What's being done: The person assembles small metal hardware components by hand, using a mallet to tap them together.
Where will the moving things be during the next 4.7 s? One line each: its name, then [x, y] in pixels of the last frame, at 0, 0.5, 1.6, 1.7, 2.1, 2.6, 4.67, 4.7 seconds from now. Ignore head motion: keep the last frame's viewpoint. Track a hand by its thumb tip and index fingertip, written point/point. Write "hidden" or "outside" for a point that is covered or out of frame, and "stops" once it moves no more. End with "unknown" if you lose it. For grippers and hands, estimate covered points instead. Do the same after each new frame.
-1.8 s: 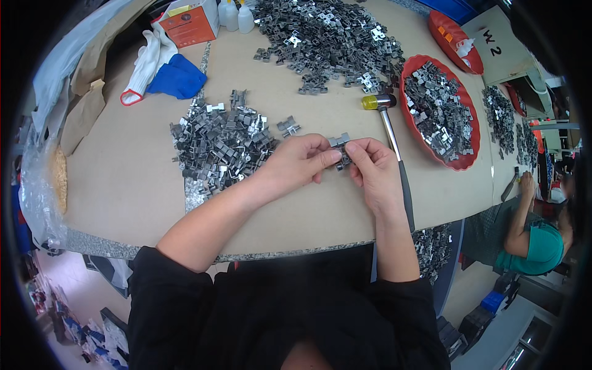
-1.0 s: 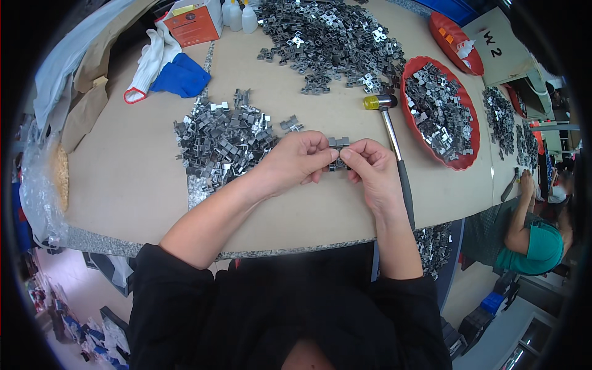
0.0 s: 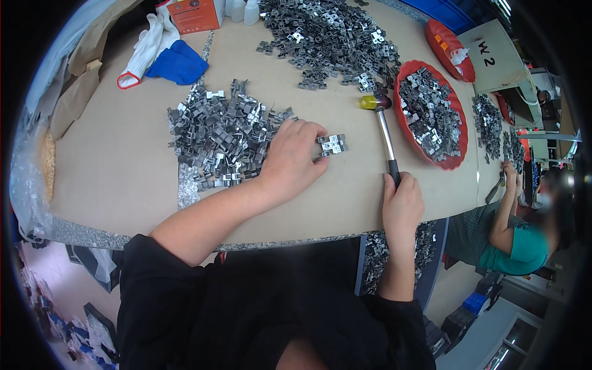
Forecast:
yellow and black mallet: [388, 148] [366, 191] [390, 158] [388, 154] [380, 192] [378, 196] [388, 161] [388, 161]
left hand: [323, 157]/[321, 139] [324, 158]/[323, 139] [326, 161]/[327, 142] [328, 165]/[330, 145] [326, 163]/[329, 144] [331, 165]/[327, 145] [296, 137]/[297, 115] [294, 138]/[295, 116]
right hand: [386, 180]/[404, 176] [373, 229]/[376, 222] [394, 188]/[404, 187] [393, 183]/[403, 183] [390, 227]/[382, 226] [383, 236]/[387, 226] [386, 106]/[388, 91] [368, 106]/[367, 90]

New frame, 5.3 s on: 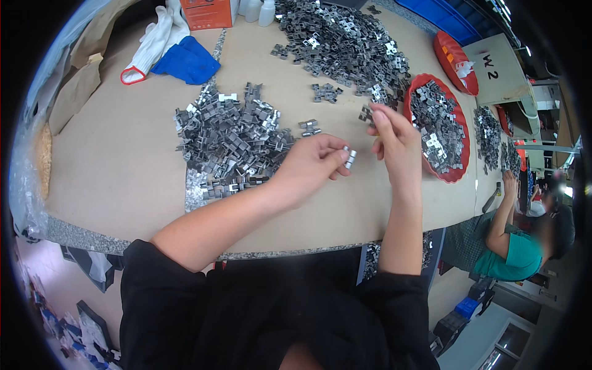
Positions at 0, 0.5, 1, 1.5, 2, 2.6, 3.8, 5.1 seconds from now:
small metal hinge clip: [350, 158] [346, 161] [351, 159] [346, 167] [343, 165] [340, 159] [350, 158] [360, 140]
metal hinge plate: [367, 116] [367, 162] [362, 163] [357, 162] [349, 172] [346, 171] [349, 174] [353, 153]
left hand: [348, 154]/[351, 153] [345, 156]/[351, 155] [348, 157]/[353, 155] [346, 154]/[347, 152] [346, 151]/[341, 157] [347, 168]/[343, 156] [354, 170]/[338, 178] [360, 169]/[344, 161]
right hand: [378, 114]/[370, 110] [378, 164]/[370, 157] [364, 163]/[359, 156] [369, 165]/[364, 155] [356, 169]/[353, 161] [354, 167]/[352, 165] [359, 164]/[356, 166] [368, 152]/[359, 152]

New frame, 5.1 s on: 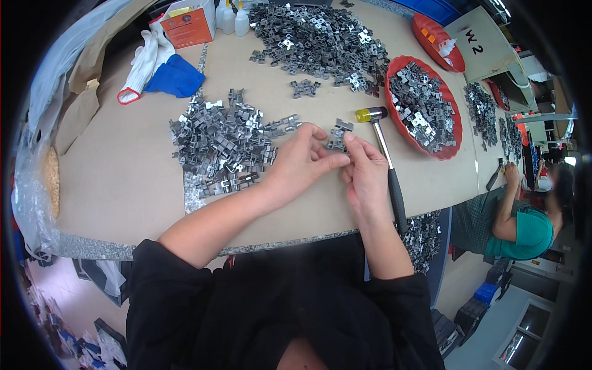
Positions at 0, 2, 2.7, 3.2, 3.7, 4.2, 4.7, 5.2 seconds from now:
yellow and black mallet: [387, 156] [385, 184] [382, 177] [380, 167] [382, 170] [383, 170] [382, 163] [379, 157]
small metal hinge clip: [342, 129] [337, 141] [338, 143] [338, 144] [338, 145] [338, 145] [338, 144] [365, 172]
metal hinge plate: [337, 142] [326, 145] [327, 147] [326, 147] [327, 147] [328, 145] [328, 146] [353, 172]
left hand: [344, 156]/[330, 151] [324, 158]/[320, 137] [326, 158]/[322, 138] [323, 159]/[322, 138] [325, 159]/[322, 139] [330, 158]/[321, 140] [330, 158]/[320, 141] [344, 186]/[352, 160]
right hand: [351, 139]/[344, 140] [386, 218]/[385, 211] [384, 204]/[387, 201] [381, 192]/[393, 190] [386, 208]/[396, 187] [387, 206]/[395, 187] [387, 199]/[397, 180] [381, 170]/[367, 176]

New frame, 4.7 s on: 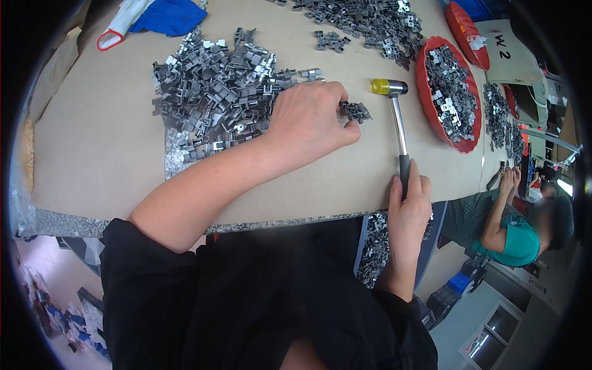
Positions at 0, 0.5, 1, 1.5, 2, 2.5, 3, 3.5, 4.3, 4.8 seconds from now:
small metal hinge clip: [362, 112] [391, 151] [396, 163] [394, 161] [391, 161] [392, 162] [398, 149] [394, 145] hidden hidden
metal hinge plate: [350, 111] [378, 148] [382, 158] [381, 156] [379, 155] [381, 157] [381, 148] [376, 146] hidden hidden
metal hinge plate: hidden hidden hidden hidden hidden hidden hidden hidden [342, 40] [394, 71]
left hand: [351, 126]/[340, 104] [365, 162]/[380, 135] [365, 169]/[385, 144] [367, 170]/[380, 144] [363, 168]/[379, 143] [362, 168]/[380, 144] [377, 156]/[374, 162] [375, 147]/[372, 158] [320, 98]/[322, 81] [362, 131]/[370, 113]
right hand: [402, 182]/[415, 163] [408, 153]/[390, 155] [411, 165]/[394, 173] [410, 163]/[394, 172] unknown

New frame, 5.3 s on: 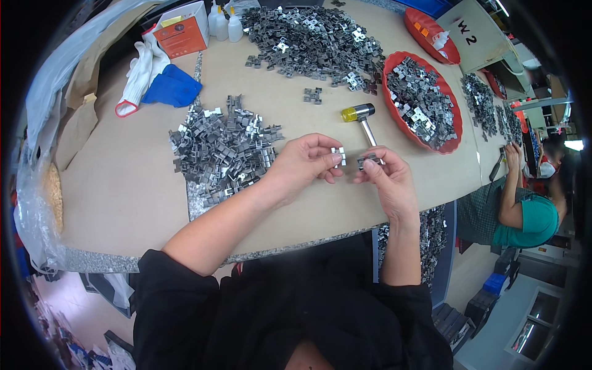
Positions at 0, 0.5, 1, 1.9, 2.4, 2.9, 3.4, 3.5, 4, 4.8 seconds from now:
small metal hinge clip: [339, 157] [339, 160] [342, 165] [338, 162] [338, 160] [333, 166] [346, 150] [346, 150] [348, 154] [341, 143]
metal hinge plate: [369, 162] [362, 160] [354, 154] [347, 167] [345, 173] [340, 181] [346, 167] [345, 167] [344, 172] [332, 152]
left hand: [338, 154]/[343, 149] [338, 156]/[342, 153] [342, 161]/[345, 150] [335, 153]/[334, 154] [340, 162]/[336, 157] [338, 177]/[335, 161] [345, 159]/[341, 168] [345, 160]/[339, 171] [347, 163]/[339, 176] [334, 167]/[328, 143]
right hand: [367, 162]/[365, 155] [368, 160]/[364, 156] [362, 156]/[360, 147] [351, 166]/[349, 159] [348, 165]/[347, 163] [347, 168]/[343, 168] [358, 152]/[350, 154] [354, 155]/[348, 158] [353, 163]/[348, 165] [344, 156]/[340, 163]

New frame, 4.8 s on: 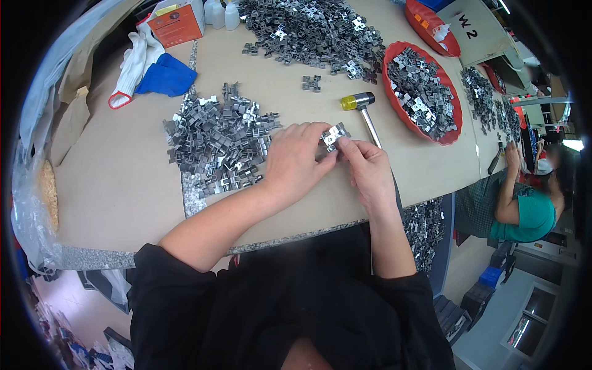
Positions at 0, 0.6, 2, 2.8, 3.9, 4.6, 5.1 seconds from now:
yellow and black mallet: [377, 143] [387, 163] [381, 176] [378, 154] [369, 151] stops
small metal hinge clip: hidden hidden hidden hidden hidden [327, 129] [337, 140]
metal hinge plate: [311, 83] [311, 83] [311, 83] [311, 83] [311, 83] [346, 86] [348, 135]
left hand: [332, 156]/[326, 131] [325, 153]/[324, 133] [328, 152]/[319, 135] [335, 158]/[321, 143] [320, 142]/[322, 122] [326, 118]/[329, 122] [330, 126]/[337, 133]
right hand: [342, 145]/[338, 152] [395, 198]/[394, 201] [389, 212]/[392, 206] [387, 186]/[400, 181] [431, 90]/[442, 80] [341, 97]/[349, 82] [353, 141]/[351, 126]

